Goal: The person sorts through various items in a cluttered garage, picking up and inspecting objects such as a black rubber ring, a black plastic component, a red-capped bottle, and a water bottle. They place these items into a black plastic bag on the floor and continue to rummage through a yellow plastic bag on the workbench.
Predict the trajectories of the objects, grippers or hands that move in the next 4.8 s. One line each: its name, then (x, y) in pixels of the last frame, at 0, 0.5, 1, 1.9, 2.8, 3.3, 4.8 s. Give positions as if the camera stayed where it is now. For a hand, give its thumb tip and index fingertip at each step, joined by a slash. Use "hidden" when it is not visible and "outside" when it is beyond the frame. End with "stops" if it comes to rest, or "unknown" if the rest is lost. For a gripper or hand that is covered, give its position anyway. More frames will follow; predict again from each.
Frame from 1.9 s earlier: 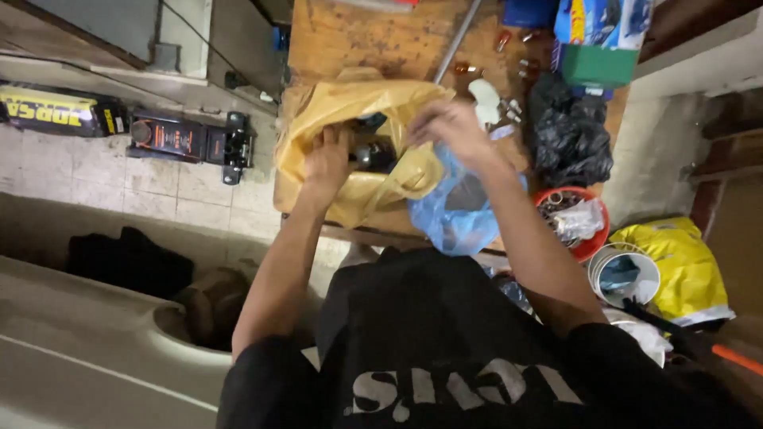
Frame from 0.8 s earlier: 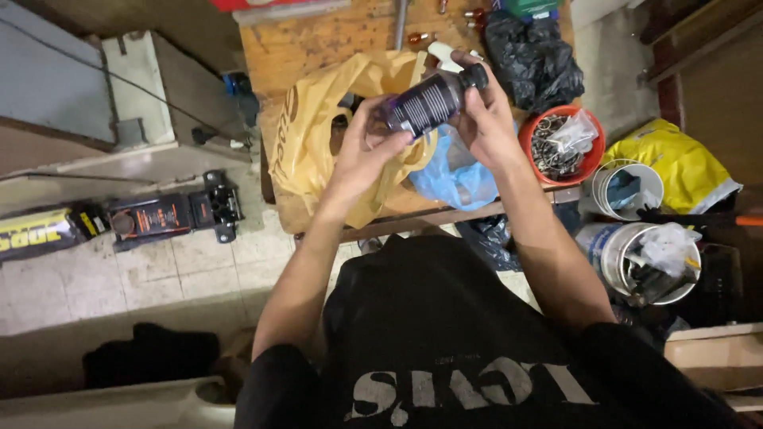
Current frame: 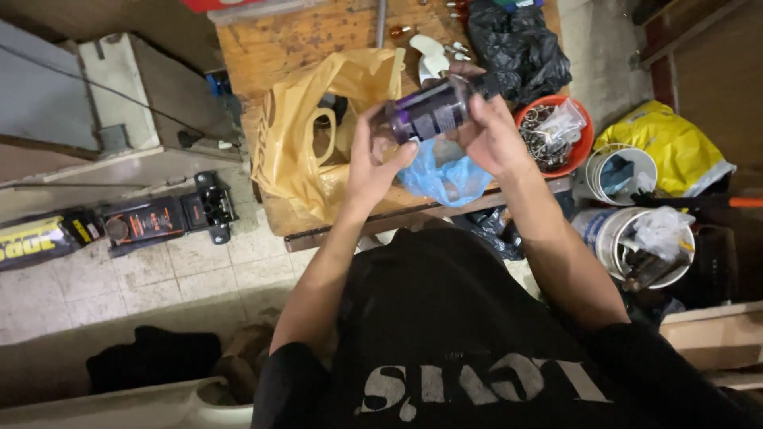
purple bottle with black cap: (434, 110) (481, 202) (548, 284) (595, 255) (679, 255) (736, 302) outside
left hand: (415, 146)/(389, 105) (467, 237)/(465, 178) (507, 279)/(507, 259) (614, 238)/(613, 234) (753, 215)/(735, 213) outside outside
right hand: (471, 102)/(449, 76) (476, 213)/(511, 182) (541, 281)/(561, 283) (580, 255)/(601, 245) (647, 259)/(733, 248) (700, 287)/outside (703, 299)/outside

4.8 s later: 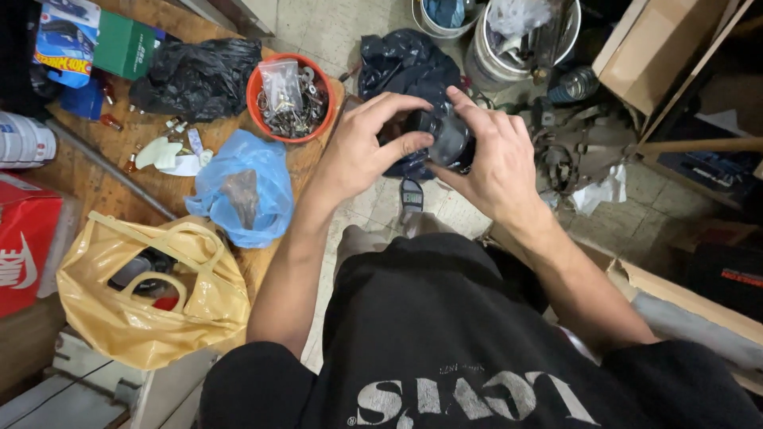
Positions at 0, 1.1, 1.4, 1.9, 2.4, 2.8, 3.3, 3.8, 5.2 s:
purple bottle with black cap: (444, 136) (472, 178) (466, 185) (445, 176) hidden hidden hidden hidden hidden
yellow plastic bag: (153, 290) (153, 290) (153, 290) (153, 290) (153, 290) (153, 290) (180, 264) (176, 253) (124, 283)
large black trash bag: (408, 77) (408, 77) (408, 77) (419, 82) (415, 120) stops
left hand: (433, 137)/(432, 100) (469, 177)/(461, 146) (457, 178)/(460, 166) (403, 136)/(396, 125) (402, 146)/(405, 122) (356, 208)/(357, 196) (211, 284)/(189, 273) (154, 295)/(123, 285) (12, 377)/(4, 380)
right hand: (426, 160)/(459, 105) (457, 201)/(475, 157) (452, 205)/(458, 170) (433, 165)/(444, 162) (411, 183)/(415, 165) (370, 250)/(360, 244) (195, 279)/(179, 281) (165, 244)/(147, 218) (100, 405)/(92, 374)

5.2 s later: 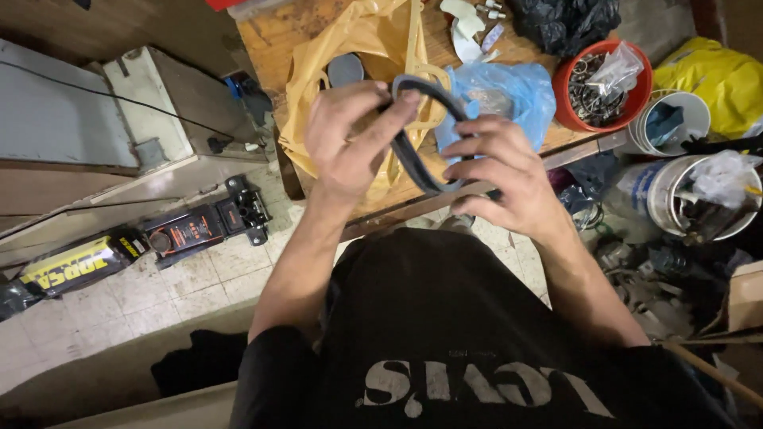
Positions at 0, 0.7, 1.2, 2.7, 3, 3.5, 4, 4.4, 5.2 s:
black rubber ring: (427, 135) (456, 149) (488, 149) (459, 126) (460, 129) (308, 163) (246, 214) hidden hidden
left hand: (402, 110)/(409, 107) (444, 104)/(446, 84) (459, 144)/(468, 132) (449, 115)/(438, 111) (452, 108)/(445, 105) (278, 185)/(274, 190) (240, 227)/(231, 234) (250, 209)/(257, 210) (339, 99)/(323, 73)
right hand: (447, 212)/(446, 174) (489, 213)/(463, 206) (536, 143)/(520, 168) (488, 133)/(487, 127) (486, 135)/(482, 142) (391, 155)/(382, 141) (319, 225)/(319, 215) (313, 218)/(310, 210) (333, 80)/(357, 48)

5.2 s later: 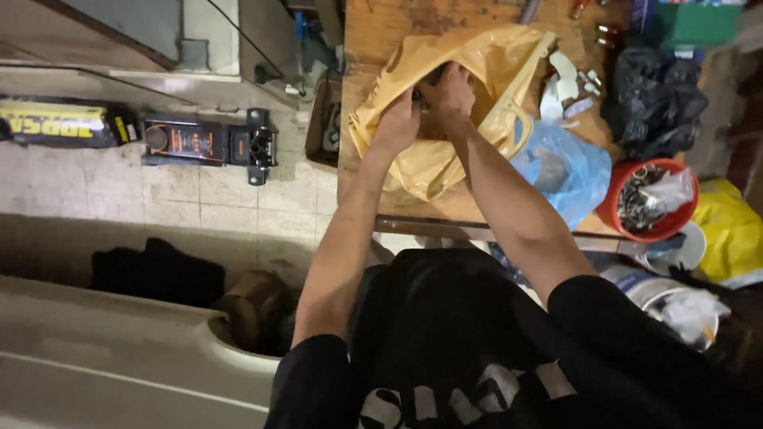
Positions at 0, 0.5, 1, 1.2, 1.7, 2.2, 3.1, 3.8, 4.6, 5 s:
black plastic airflow sensor with grey end caps: (432, 81) (471, 130) (521, 159) (521, 154) (534, 166) (500, 176) (485, 224) (488, 214) (518, 197) (544, 187)
yellow plastic bag: (447, 110) (447, 107) (439, 94) stops
left hand: (416, 104)/(413, 72) (422, 80)/(420, 68) (483, 199)/(497, 107) (474, 182)/(483, 101) (494, 195)/(498, 123) (477, 187)/(506, 142) (471, 231)/(522, 196) (487, 237)/(526, 189) (510, 157)/(510, 149) (487, 137)/(517, 150)
right hand: (416, 80)/(452, 61) (491, 142)/(509, 104) (580, 160)/(533, 139) (576, 171)/(544, 147) (535, 225)/(527, 160) (501, 245)/(480, 183) (483, 257)/(526, 189) (492, 249)/(533, 184) (542, 238)/(569, 164) (598, 219)/(507, 180)

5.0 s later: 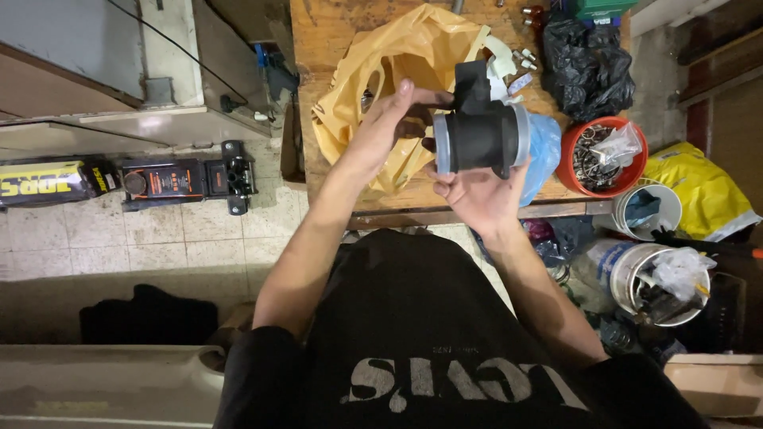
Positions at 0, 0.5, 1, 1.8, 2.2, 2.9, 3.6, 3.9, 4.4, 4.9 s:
black plastic airflow sensor with grey end caps: (479, 133) (477, 135) (479, 125) (505, 128) (521, 133) (533, 288) (544, 275) (552, 240) hidden hidden
large black trash bag: (554, 242) (554, 242) (554, 242) (554, 242) (554, 242) (554, 242) (594, 225) (608, 230) (597, 232) (570, 243)
left hand: (412, 87)/(448, 103) (421, 95)/(439, 92) (441, 121)/(441, 96) (487, 173)/(470, 148) (499, 175)/(486, 158) (506, 291)/(512, 272) (530, 223)/(530, 216) (578, 219)/(591, 208) (611, 211)/(628, 211) (579, 271)/(593, 268)
right hand: (531, 152)/(447, 135) (520, 155)/(464, 144) (529, 142)/(470, 161) (564, 80)/(491, 93) (587, 80)/(513, 89) (559, 296)/(555, 281) (554, 270)/(549, 274) (565, 240)/(561, 240) (583, 246)/(575, 252) (553, 268)/(558, 254)

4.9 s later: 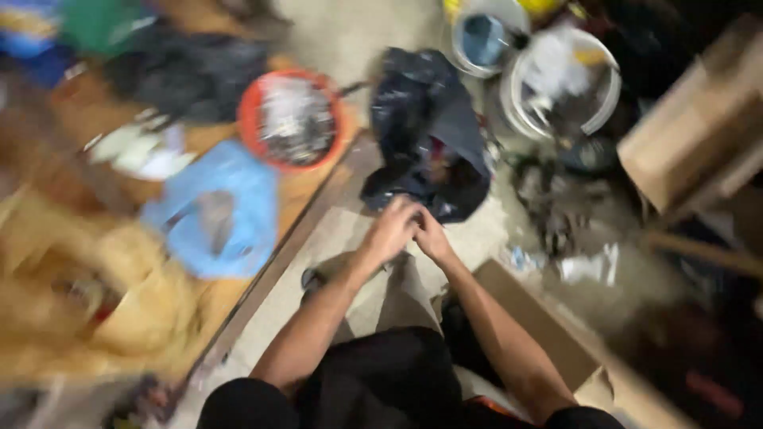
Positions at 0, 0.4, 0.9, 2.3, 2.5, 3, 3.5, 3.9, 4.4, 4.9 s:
clear water bottle with black cap: (81, 292) (81, 292) (100, 291) (18, 398) (20, 371) (125, 325) (138, 298) (162, 295) (172, 303) (207, 294)
red cap with white writing: (104, 312) (104, 312) (104, 312) (68, 314) (41, 318) (97, 316) (124, 288) (151, 280) (162, 276) (203, 267)
yellow plastic bag: (89, 298) (89, 298) (90, 302) outside outside outside (92, 302) (103, 315) (111, 306) (137, 297)
left hand: (415, 223)/(423, 207) (145, 284)/(138, 274) (95, 337)/(104, 328) (60, 349)/(69, 330) (10, 352)/(19, 338) (46, 366)/(79, 330) (134, 354)/(113, 341) (127, 363)/(140, 368) (104, 321)/(114, 306) (140, 310)/(137, 309)
right hand: (413, 224)/(411, 202) (228, 268)/(215, 266) (122, 308)/(129, 275) outside/(46, 372) (53, 395)/(44, 335) (157, 369)/(137, 304) (165, 328)/(138, 284) (178, 318)/(158, 275) (181, 321)/(164, 264) (217, 310)/(205, 261)

